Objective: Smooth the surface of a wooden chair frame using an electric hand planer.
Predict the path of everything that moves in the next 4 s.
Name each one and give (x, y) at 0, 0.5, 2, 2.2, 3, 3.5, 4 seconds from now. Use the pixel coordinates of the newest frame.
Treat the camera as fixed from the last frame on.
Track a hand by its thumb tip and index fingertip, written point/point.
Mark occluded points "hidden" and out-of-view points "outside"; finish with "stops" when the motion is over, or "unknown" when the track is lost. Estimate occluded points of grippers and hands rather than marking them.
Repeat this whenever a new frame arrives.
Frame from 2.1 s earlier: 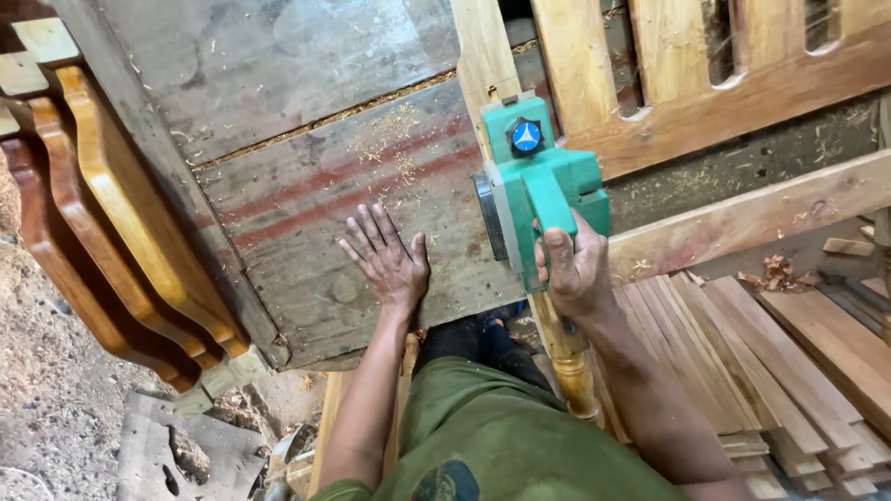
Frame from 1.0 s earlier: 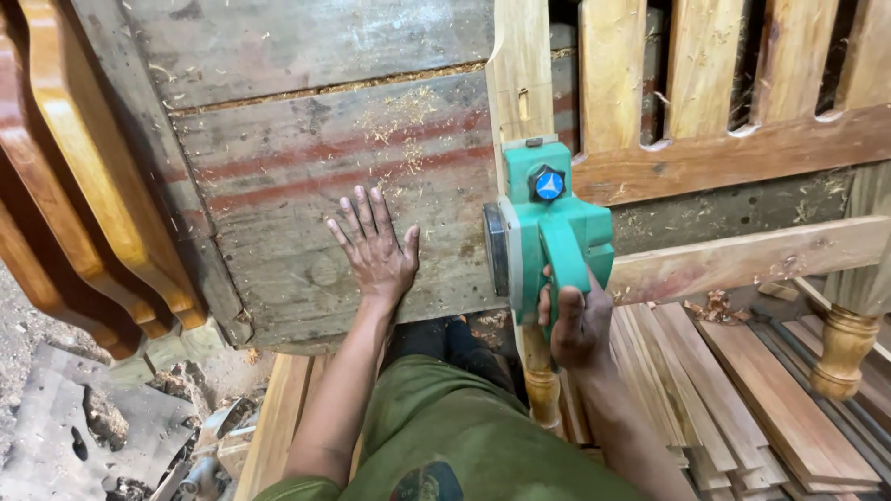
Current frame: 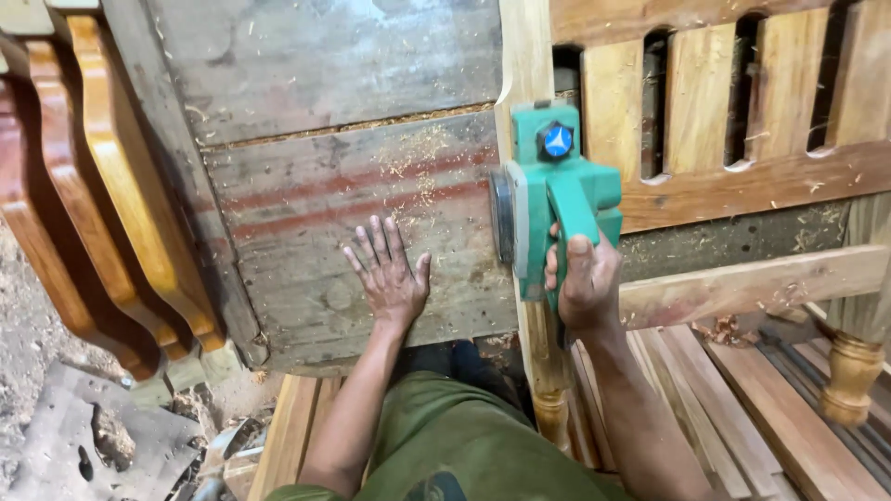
green electric hand planer: (560, 198) (557, 168) (549, 15) outside outside outside (687, 318)
right hand: (583, 233)/(549, 234) (578, 202)/(546, 208) outside/(530, 50) outside/(529, 20) outside outside (722, 367)/(666, 364)

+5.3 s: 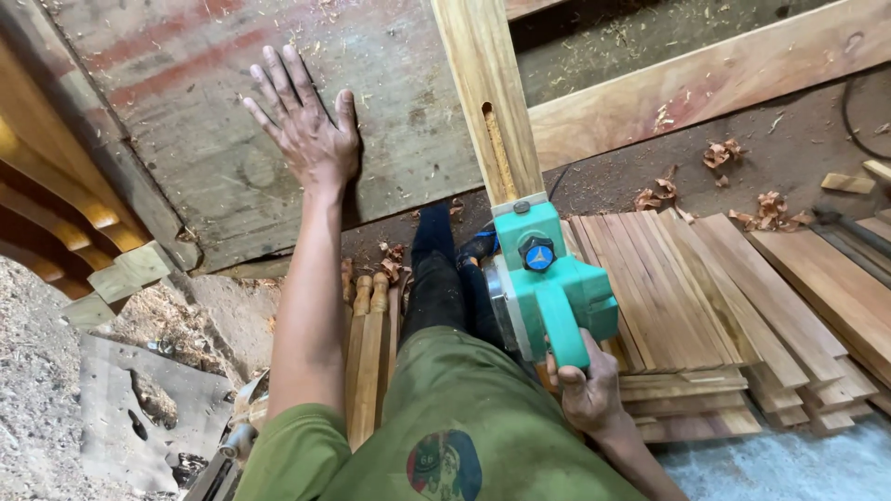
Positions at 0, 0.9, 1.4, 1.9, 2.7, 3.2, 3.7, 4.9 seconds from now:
green electric hand planer: (548, 289) (536, 237) (531, 195) (513, 129) (501, 32) outside outside outside
right hand: (567, 370)/(546, 344) (554, 314)/(532, 294) (550, 269)/(527, 257) (535, 196)/(516, 211) (510, 93)/(507, 148) (491, 24)/(495, 89) outside outside

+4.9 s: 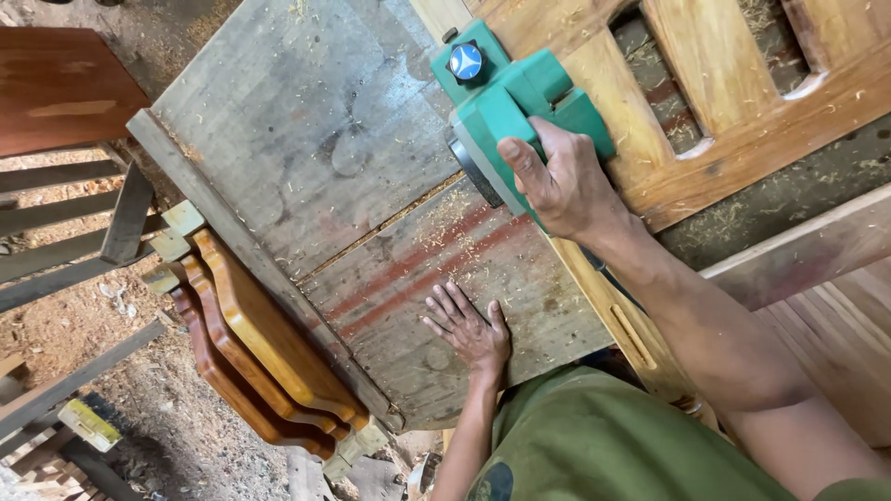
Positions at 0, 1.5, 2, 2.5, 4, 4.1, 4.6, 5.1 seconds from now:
green electric hand planer: (515, 122) (439, 6) hidden hidden (810, 451) (815, 461) (765, 455) (723, 434)
right hand: (503, 138)/(528, 176) outside/(451, 29) unknown

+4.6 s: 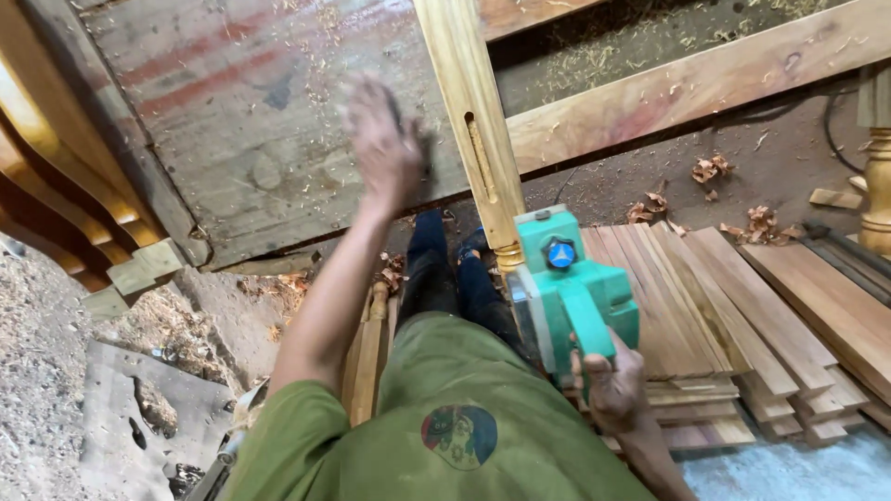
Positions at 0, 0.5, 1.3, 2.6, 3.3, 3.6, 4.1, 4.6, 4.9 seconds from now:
green electric hand planer: (572, 294) (541, 269) (528, 205) (470, 17) (515, 2) (536, 155) (505, 106) (481, 29) outside
left hand: (409, 121)/(401, 89) (378, 76)/(326, 44) (381, 76)/(329, 43) (384, 75)/(329, 37) (384, 77)/(330, 39) (379, 77)/(328, 43) (385, 81)/(329, 42) stops
right hand: (596, 354)/(573, 340) (554, 338)/(537, 319) (543, 265)/(527, 258) (474, 56)/(470, 101) (532, 47)/(510, 104) (555, 210)/(533, 212) (512, 167)/(500, 181) (487, 84)/(477, 107) (469, 23)/(459, 57)

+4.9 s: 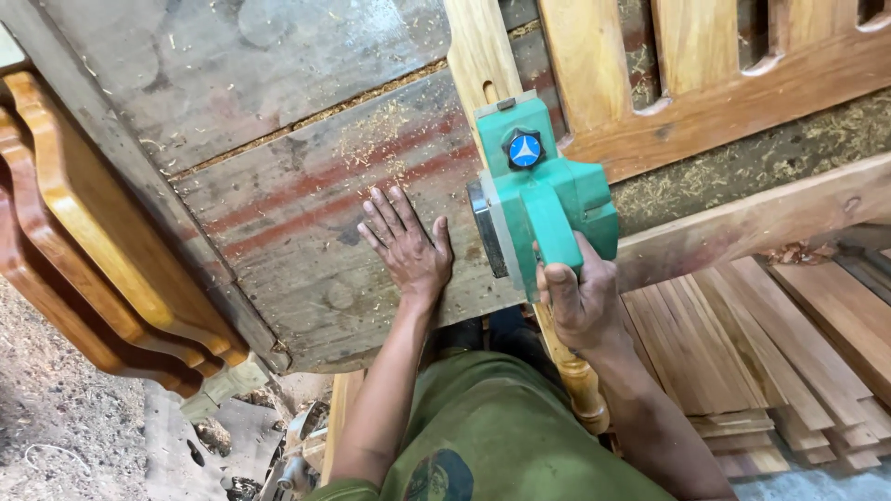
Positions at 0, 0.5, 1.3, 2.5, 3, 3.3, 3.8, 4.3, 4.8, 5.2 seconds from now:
green electric hand planer: (542, 196) (528, 149) (498, 23) hidden (807, 151) (780, 332) (772, 397) (759, 443) (609, 341) (587, 287)
left hand: (445, 218)/(394, 190) (445, 221)/(395, 190) (446, 223)/(396, 193) (436, 218)/(388, 190) (439, 111)/(407, 66) outside (532, 216)/(532, 176) (552, 206)/(536, 166) (424, 101)/(378, 70) (419, 121)/(375, 87)
right hand: (558, 263)/(537, 256) (540, 201)/(521, 220) (497, 54)/(499, 127) unknown

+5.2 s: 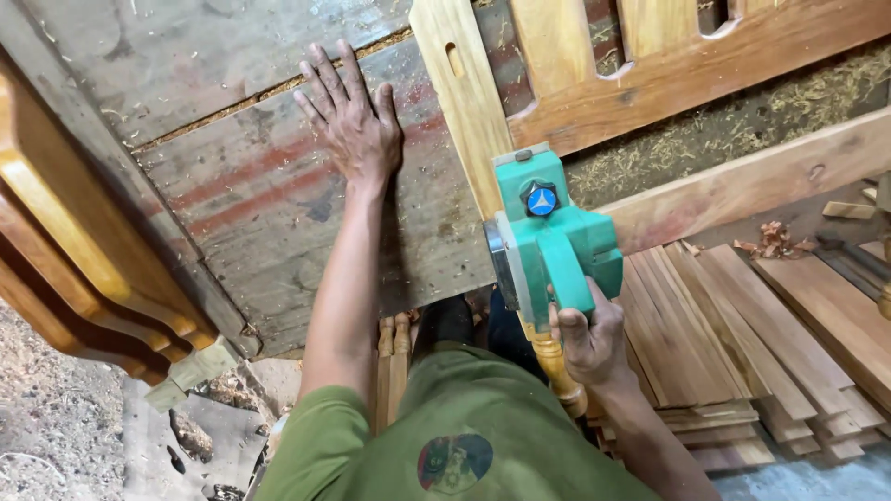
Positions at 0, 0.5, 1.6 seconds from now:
green electric hand planer: (554, 242) (540, 167) (719, 366)
left hand: (386, 82)/(341, 45) (388, 80)/(344, 45) (510, 194)/(502, 149)
right hand: (572, 316)/(548, 295) (557, 228)/(534, 226) (756, 429)/(708, 389)

